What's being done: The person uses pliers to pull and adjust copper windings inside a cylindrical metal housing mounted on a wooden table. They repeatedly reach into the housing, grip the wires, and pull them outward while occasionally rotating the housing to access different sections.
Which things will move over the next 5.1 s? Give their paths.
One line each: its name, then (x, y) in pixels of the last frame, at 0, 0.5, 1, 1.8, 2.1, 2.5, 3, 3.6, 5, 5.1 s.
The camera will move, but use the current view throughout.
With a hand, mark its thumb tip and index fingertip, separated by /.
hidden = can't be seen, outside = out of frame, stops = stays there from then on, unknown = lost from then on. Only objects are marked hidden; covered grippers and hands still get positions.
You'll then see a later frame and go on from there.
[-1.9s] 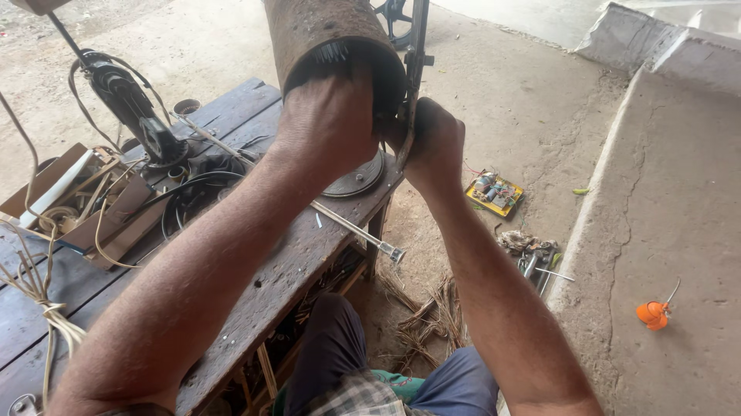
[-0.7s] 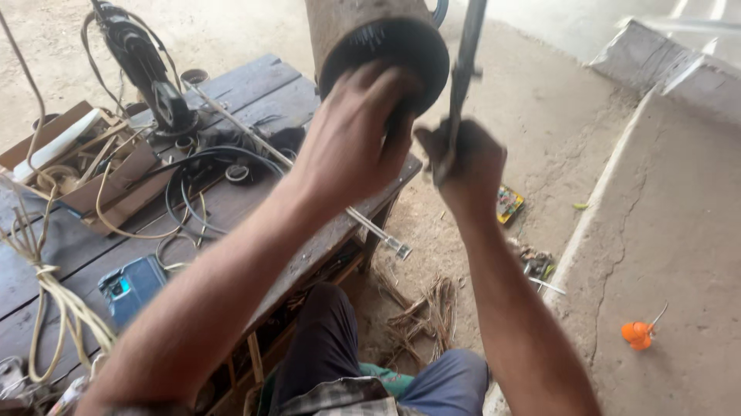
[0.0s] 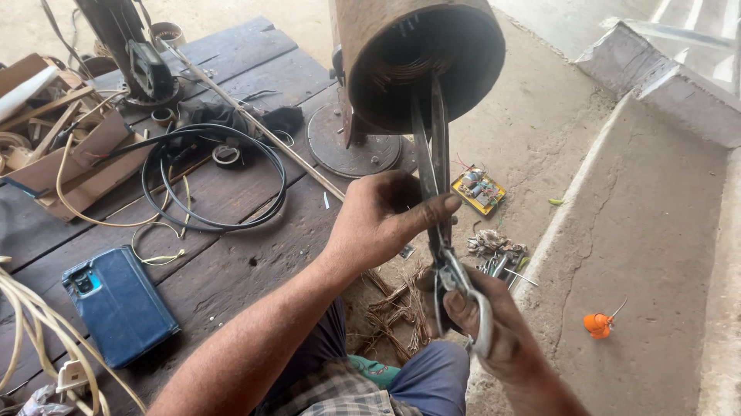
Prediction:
large metal scissors: (441, 220) (450, 202) (443, 198) (433, 175) (431, 140) (419, 135) (417, 139) (422, 131) (422, 123) (420, 137)
left hand: (450, 205)/(432, 206) (455, 164)/(441, 184) (450, 167)/(439, 186) (421, 161)/(430, 180) (392, 183)/(439, 182) (431, 181)/(417, 163) (440, 192)/(433, 197) (443, 157)/(435, 164) (462, 171)/(434, 166) (471, 196)/(436, 177)
right hand: (459, 296)/(423, 290) (507, 264)/(472, 282) (466, 264)/(435, 266) (424, 239)/(419, 235) (430, 185)/(431, 204) (401, 164)/(400, 191) (405, 177)/(416, 202) (413, 154)/(415, 185) (418, 153)/(418, 185) (420, 177)/(420, 195)

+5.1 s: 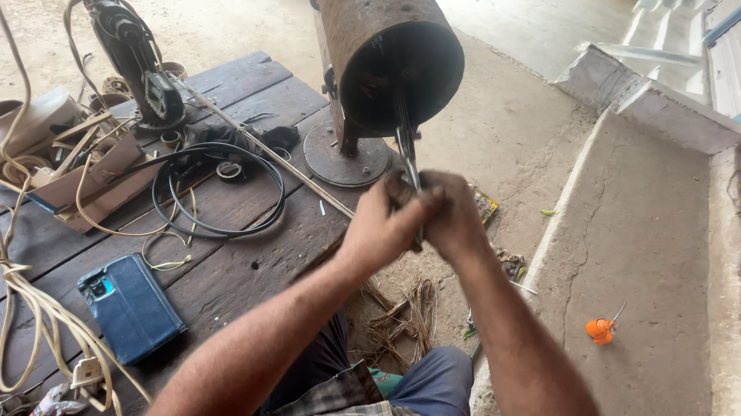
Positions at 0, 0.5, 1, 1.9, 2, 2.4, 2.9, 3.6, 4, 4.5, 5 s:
large metal scissors: (406, 150) (490, 146) (458, 65) (473, 69) (474, 69) (483, 53) (485, 55) (473, 67) (462, 68) stops
rusty cylindrical motor housing: (391, 58) (391, 58) (385, 56) (390, 55) (388, 55) (392, 30) (392, 30) (378, 42) (368, 49) (368, 42) (372, 49)
left hand: (443, 195)/(421, 186) (428, 155)/(417, 91) (396, 99)/(408, 54) (399, 113)/(397, 91) (398, 99)/(397, 69) (403, 78)/(401, 85) (427, 84)/(433, 56) (387, 93)/(385, 82) (366, 87)/(360, 83) (363, 86)/(359, 86) (368, 86)/(368, 80)
right hand: (406, 185)/(408, 203) (450, 213)/(458, 224) (418, 106)/(434, 121) (420, 108)/(429, 118) (420, 110)/(431, 117) (426, 97)/(435, 111) (426, 98)/(432, 108) (418, 107)/(429, 118) stops

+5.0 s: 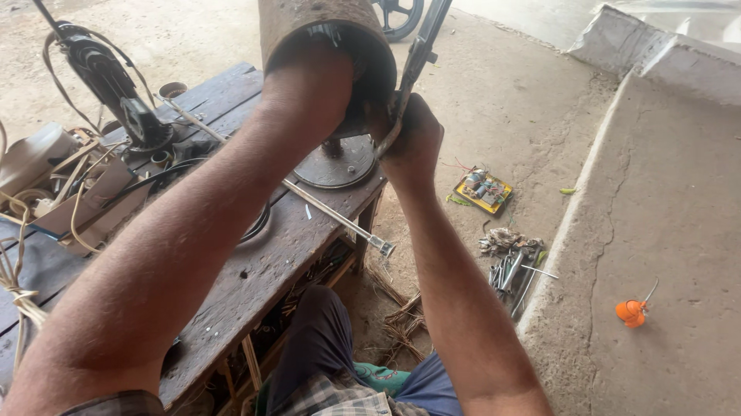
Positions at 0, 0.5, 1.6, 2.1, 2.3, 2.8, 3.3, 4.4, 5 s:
large metal scissors: (417, 58) (413, 56) (389, 215) (373, 155) (365, 138) (365, 140) (372, 163) (376, 278) (382, 292)
left hand: (331, 88)/(331, 82) (333, 70)/(333, 73) (370, 240)/(387, 205) (371, 211)/(375, 172) (381, 209)/(370, 165) (396, 201)/(375, 162) (400, 226)/(364, 175) (333, 125)/(347, 68) (321, 98)/(318, 76)
right hand: (371, 104)/(386, 110) (367, 104)/(387, 114) (390, 272)/(381, 250) (375, 175)/(378, 210) (370, 156)/(369, 191) (360, 170)/(378, 204) (361, 201)/(388, 232) (364, 328)/(384, 338) (372, 342)/(389, 350)

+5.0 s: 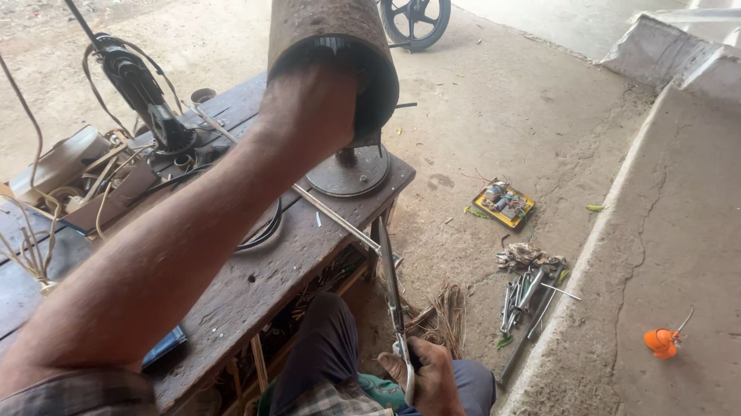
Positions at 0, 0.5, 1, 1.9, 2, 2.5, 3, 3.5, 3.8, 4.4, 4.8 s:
large metal scissors: (395, 306) (398, 322) (438, 301) (444, 271) (442, 281) (425, 279) (414, 226) (409, 213) (407, 204) (389, 187) (385, 176)
rusty cylindrical motor housing: (331, 60) (338, 61) (344, 63) (350, 61) (351, 64) (343, 59) (351, 60) (343, 57) (347, 60) (337, 62) (337, 62)
left hand: (339, 109)/(336, 87) (376, 105)/(357, 93) (355, 188)/(352, 171) (367, 101)/(301, 67) (343, 106)/(295, 68) (335, 104)/(284, 56) (343, 109)/(303, 64) (369, 140)/(297, 74) (369, 140)/(298, 80) (342, 181)/(300, 148) (347, 236)/(384, 213)
right hand: (382, 358)/(400, 367) (385, 369)/(402, 376) (411, 352)/(417, 351) (428, 346)/(422, 325) (426, 360)/(420, 334) (414, 346)/(406, 325) (434, 286)/(408, 292) (458, 241)/(415, 270) (458, 229)/(415, 260) (396, 230)/(387, 245) (378, 223)/(383, 236)

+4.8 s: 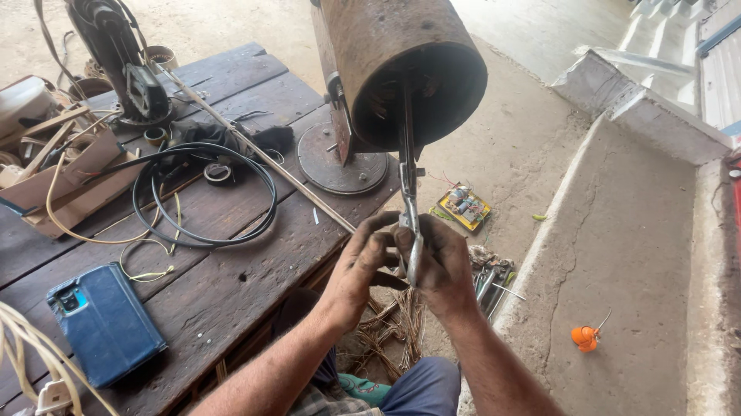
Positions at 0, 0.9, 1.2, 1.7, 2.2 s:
large metal scissors: (409, 183) (405, 154) (403, 159) (396, 155) (401, 161)
left hand: (371, 243)/(392, 218) (430, 196)/(414, 193) (429, 209)/(419, 218) (416, 196)/(412, 205) (433, 195)/(408, 183)
right hand: (404, 231)/(395, 242) (401, 182)/(400, 208) (388, 202)/(395, 220) (399, 195)/(390, 210) (387, 186)/(388, 208)

